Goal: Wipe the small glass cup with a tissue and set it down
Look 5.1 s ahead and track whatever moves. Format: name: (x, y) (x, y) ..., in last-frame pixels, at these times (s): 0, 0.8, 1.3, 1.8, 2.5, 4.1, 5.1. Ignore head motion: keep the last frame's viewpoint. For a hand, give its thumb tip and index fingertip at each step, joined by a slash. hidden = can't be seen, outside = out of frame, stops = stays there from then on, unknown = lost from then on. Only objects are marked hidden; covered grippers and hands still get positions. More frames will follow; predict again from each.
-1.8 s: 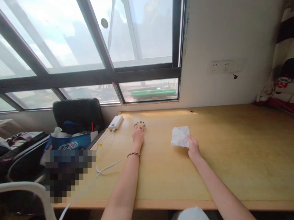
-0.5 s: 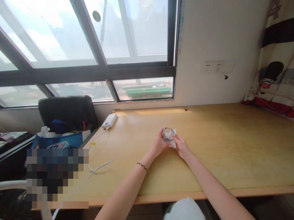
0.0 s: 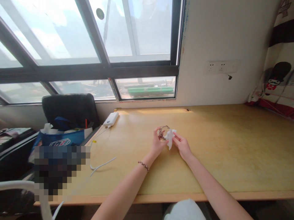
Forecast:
small faceted glass cup: (164, 133) (169, 139) (169, 142) (172, 138) (172, 137) (168, 135) (165, 136)
white tissue: (170, 137) (172, 146) (173, 148) (175, 145) (176, 146) (172, 144) (169, 146)
left hand: (170, 140)/(161, 129) (173, 142)/(168, 131) (172, 143)/(172, 137) (176, 147)/(170, 129) (172, 141)/(172, 133) (168, 137)/(171, 135) (170, 140)/(168, 135)
right hand: (173, 137)/(172, 132) (171, 139)/(169, 142) (173, 138)/(174, 143) (175, 138)/(174, 143) (175, 137)/(176, 143) (173, 140)/(171, 147) (175, 138)/(169, 142)

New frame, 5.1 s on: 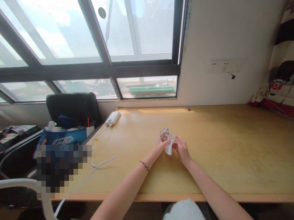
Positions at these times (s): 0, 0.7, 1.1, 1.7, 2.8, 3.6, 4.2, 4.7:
small faceted glass cup: (165, 136) (166, 140) (168, 141) (166, 135) (169, 137) (171, 133) (170, 132) (175, 136)
white tissue: (170, 145) (172, 138) (172, 139) (178, 131) (168, 137) (171, 132) (174, 131) (178, 128)
left hand: (170, 140)/(169, 135) (164, 133)/(170, 142) (165, 135)/(172, 142) (161, 132)/(167, 131) (163, 134)/(169, 134) (174, 141)/(164, 128) (164, 132)/(166, 133) (174, 144)/(173, 143)
right hand: (176, 137)/(169, 142) (173, 141)/(168, 141) (173, 139)/(167, 139) (181, 136)/(178, 130) (166, 145)/(165, 136) (179, 134)/(175, 132) (178, 134)/(175, 131) (185, 134)/(180, 130)

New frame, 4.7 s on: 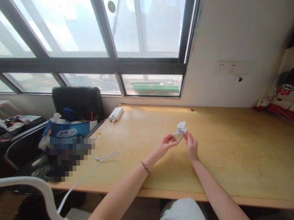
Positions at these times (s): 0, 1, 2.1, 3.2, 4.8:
small faceted glass cup: (179, 135) (172, 132) (163, 130) hidden (170, 134)
white tissue: (181, 128) (176, 132) (174, 132) (162, 137) (178, 128)
left hand: (178, 143)/(176, 142) (170, 136)/(170, 133) (170, 137)/(171, 134) unknown
right hand: (189, 134)/(184, 129) (182, 134)/(176, 133) (174, 140)/(171, 134) (169, 146)/(163, 139) (182, 136)/(177, 131)

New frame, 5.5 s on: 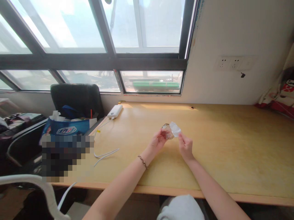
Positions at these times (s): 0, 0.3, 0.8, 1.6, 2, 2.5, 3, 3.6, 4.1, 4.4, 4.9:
small faceted glass cup: (167, 131) (169, 133) (171, 136) (166, 132) (167, 131) (168, 133) (164, 136) (166, 137) (168, 139) (167, 139) (166, 136)
white tissue: (175, 129) (176, 129) (177, 129) (181, 127) (173, 137) (171, 140) (171, 137) (171, 138) (176, 135) (170, 136) (167, 137)
left hand: (162, 130)/(165, 131) (164, 131)/(168, 131) (166, 131)/(170, 133) (162, 128)/(167, 126) (165, 131)/(166, 125) (168, 133)/(168, 128) (160, 128)/(169, 133) unknown
right hand: (179, 136)/(175, 136) (179, 132)/(176, 130) (179, 135)/(174, 132) (183, 132)/(183, 126) (178, 137)/(174, 134) (171, 140)/(168, 141) (172, 140)/(168, 137) (175, 138)/(169, 139) (177, 134)/(173, 133) (174, 139)/(170, 136) (171, 139)/(170, 146)

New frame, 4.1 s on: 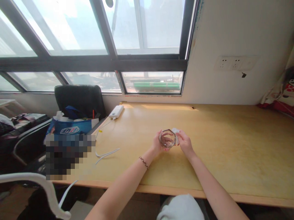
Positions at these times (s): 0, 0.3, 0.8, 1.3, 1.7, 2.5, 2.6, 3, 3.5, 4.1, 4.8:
small faceted glass cup: (168, 139) (167, 139) (166, 136) (169, 136) (168, 135) (168, 140) (168, 140) (169, 142) (169, 137) (168, 131) (172, 133)
white tissue: (175, 135) (170, 136) (167, 137) (170, 134) (171, 136) (173, 132) (174, 131) (171, 134) (173, 132) (177, 133) (172, 138)
left hand: (162, 130)/(172, 135) (162, 131)/(171, 137) (163, 132)/(167, 129) (169, 137)/(169, 128) (163, 131)/(168, 128) unknown
right hand: (177, 134)/(173, 133) (173, 139)/(170, 136) (171, 139)/(170, 146) (176, 135)/(169, 142) (178, 134)/(173, 145) (178, 136)/(174, 133) (178, 135)/(175, 134) (176, 137)/(171, 134) (176, 134)/(174, 133) (178, 134)/(176, 130) (175, 137)/(174, 134)

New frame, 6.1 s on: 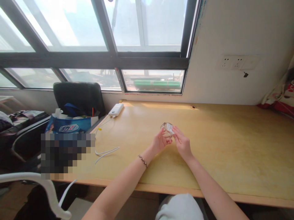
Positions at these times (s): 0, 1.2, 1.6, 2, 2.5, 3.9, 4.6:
small faceted glass cup: (167, 130) (171, 132) (173, 132) (201, 128) (227, 123) (223, 121) (223, 121)
white tissue: (170, 128) (173, 143) (177, 139) (202, 138) (230, 131) (176, 136) (175, 134)
left hand: (164, 129)/(170, 130) (170, 139)/(168, 126) (171, 139)/(169, 128) (177, 142)/(174, 129) (173, 139)/(174, 133) (179, 136)/(177, 133) (169, 130)/(170, 131)
right hand: (175, 136)/(171, 129) (171, 139)/(171, 136) (171, 139)/(174, 138) (198, 134)/(202, 134) (224, 126)/(228, 127) (177, 131)/(177, 127) (182, 132)/(184, 128)

